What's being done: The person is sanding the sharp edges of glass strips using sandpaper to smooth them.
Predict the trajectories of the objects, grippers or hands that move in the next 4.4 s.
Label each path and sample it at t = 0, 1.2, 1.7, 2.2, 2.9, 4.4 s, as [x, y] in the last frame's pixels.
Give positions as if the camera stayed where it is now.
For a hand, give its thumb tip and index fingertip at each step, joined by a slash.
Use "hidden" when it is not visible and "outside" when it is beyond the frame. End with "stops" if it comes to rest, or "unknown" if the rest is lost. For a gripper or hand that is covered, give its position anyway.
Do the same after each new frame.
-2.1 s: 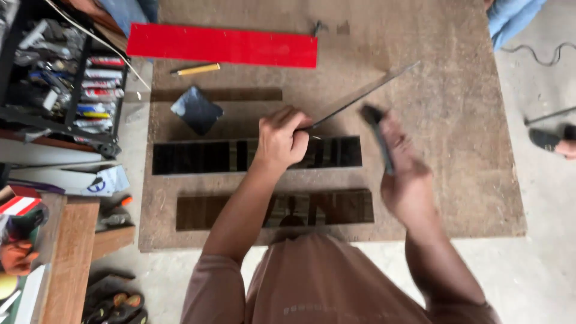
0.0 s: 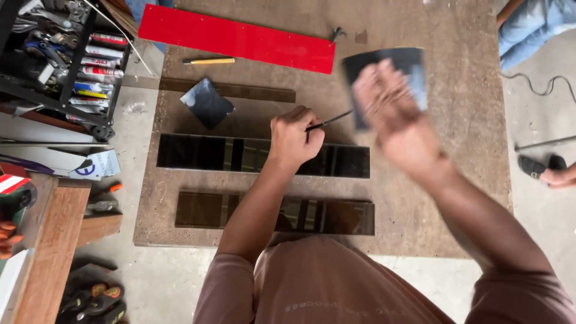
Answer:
worn blue-gray sandpaper sheet: [385, 86] [420, 99] [444, 86] [429, 109] stops
tinted glass strip: [347, 114] [356, 117] [326, 120] [302, 123] [280, 153] [283, 160]
left hand: [315, 125]/[315, 123] [313, 151]/[316, 146] unknown
right hand: [387, 115]/[356, 86] [425, 97]/[416, 86] [435, 89]/[429, 78] [423, 67]/[422, 58] [389, 127]/[384, 143] [381, 143]/[397, 147]

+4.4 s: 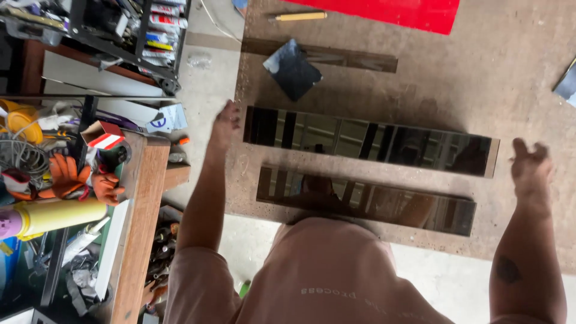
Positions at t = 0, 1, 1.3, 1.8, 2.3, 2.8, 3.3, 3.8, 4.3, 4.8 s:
tinted glass strip: [371, 142] [355, 141] stops
tinted glass strip: [364, 201] [364, 201] [364, 201] [345, 199] [351, 196] [354, 199] [353, 198] [378, 204] [432, 207] [451, 186]
left hand: [230, 100]/[237, 103] [258, 146]/[287, 114] [255, 149]/[257, 104] [273, 177]/[259, 161] [277, 178]/[262, 163] [272, 178]/[261, 166] [253, 208]/[252, 204] [260, 208]/[267, 207] [282, 188]/[327, 189] [371, 185]/[375, 186]
right hand: [514, 137]/[535, 143] [448, 179]/[445, 127] [460, 182]/[494, 135] [436, 219]/[480, 206] [452, 220]/[482, 205] [491, 208]/[476, 223] [491, 220]/[483, 226] [500, 218]/[493, 232] [575, 212]/[562, 225] outside

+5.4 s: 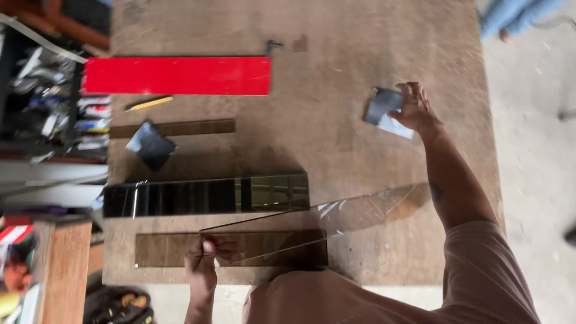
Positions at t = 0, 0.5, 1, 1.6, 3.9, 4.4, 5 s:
worn blue-gray sandpaper sheet: [390, 112] [398, 122] [276, 247] [238, 263] [492, 203] [442, 204] [480, 202]
tinted glass strip: [320, 221] [318, 225] [310, 241] [294, 249] [319, 228] [322, 221] [320, 230]
left hand: [209, 243]/[224, 246] [211, 243]/[227, 245] [222, 250]/[232, 251] [230, 249]/[229, 249] [205, 258]/[212, 258] [234, 259]/[214, 247] [258, 303]/[216, 274]
right hand: [391, 117]/[398, 87] [391, 117]/[398, 100] [290, 261]/[255, 231] [242, 274]/[219, 239] [495, 226]/[497, 194] [448, 195]/[442, 186] [485, 213]/[472, 188]

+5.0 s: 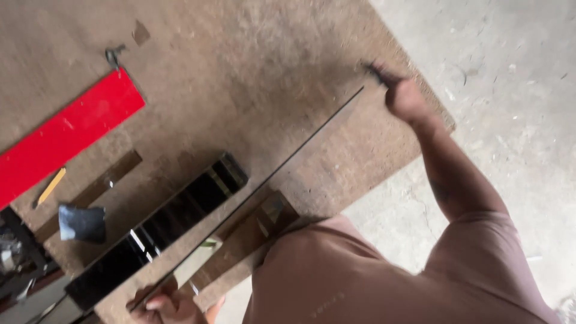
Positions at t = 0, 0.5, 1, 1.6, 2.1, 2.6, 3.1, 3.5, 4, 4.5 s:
worn blue-gray sandpaper sheet: [378, 75] [378, 79] [373, 82] [387, 79] [384, 98] [352, 138] [272, 222] [245, 267] [194, 285] [181, 295]
tinted glass strip: [252, 195] [258, 190] [256, 204] [255, 202] [255, 205] [260, 212] [220, 272] [208, 302] [181, 293] [178, 289]
left hand: [223, 295]/[170, 297] [154, 287]/[173, 286] [214, 298]/[190, 307] [196, 298]/[179, 302] [187, 313]/[159, 296] [167, 303]/[174, 282] [148, 311]/[159, 284] [150, 320]/[128, 283] [128, 303]/[96, 274] [134, 308]/[107, 271]
right hand: [389, 81]/[364, 65] [390, 90]/[370, 75] [377, 76]/[356, 76] [390, 89]/[371, 66] [379, 94]/[369, 73] [345, 149]/[318, 137] [285, 231]/[243, 214] [247, 275]/[203, 258] [199, 291]/[153, 275] [198, 309]/[138, 297]

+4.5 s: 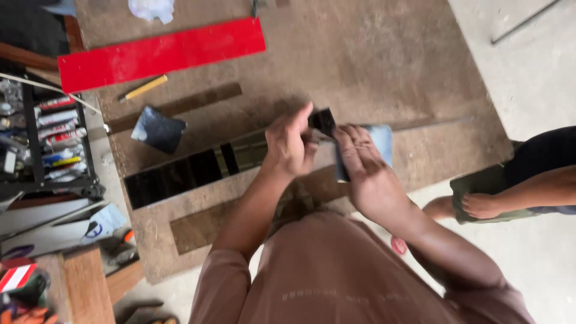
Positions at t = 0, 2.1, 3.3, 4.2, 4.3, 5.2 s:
worn blue-gray sandpaper sheet: [364, 151] [347, 96] [471, 98] [355, 194] [350, 191] [374, 190]
tinted glass strip: [389, 131] [388, 101] [349, 128] [346, 155] [343, 153] [352, 156]
left hand: [317, 152]/[312, 109] [316, 114]/[307, 117] [256, 146]/[261, 158] [260, 183]/[266, 191] [263, 183]/[268, 190] [273, 198]/[287, 181]
right hand: [356, 180]/[333, 138] [348, 122]/[326, 100] [484, 111]/[473, 87] [356, 187]/[339, 172] [354, 187]/[337, 172] [381, 181]/[353, 156]

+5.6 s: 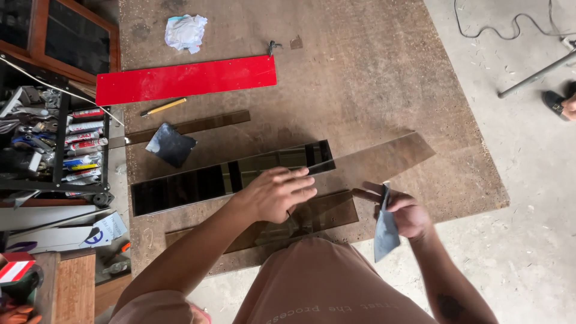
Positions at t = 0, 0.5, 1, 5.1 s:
worn blue-gray sandpaper sheet: [385, 227] [403, 198] [316, 162] [444, 136]
tinted glass strip: [351, 177] [348, 145] [351, 143] [377, 169]
left hand: [292, 197]/[313, 193] [287, 178]/[293, 178] [283, 184]/[279, 190] [315, 205]/[313, 201]
right hand: [391, 211]/[369, 189] [424, 189]/[422, 180] [303, 180]/[288, 153] [445, 147]/[433, 125]

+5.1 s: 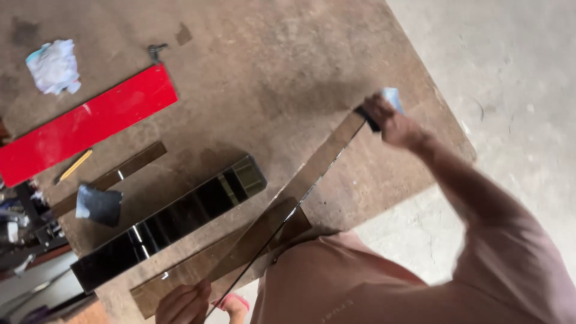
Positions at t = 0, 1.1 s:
worn blue-gray sandpaper sheet: [380, 108] outside
tinted glass strip: [288, 202] [210, 280]
left hand: [214, 288]/[207, 288] [183, 295]/[149, 286]
right hand: [385, 119]/[363, 99] outside/[187, 314]

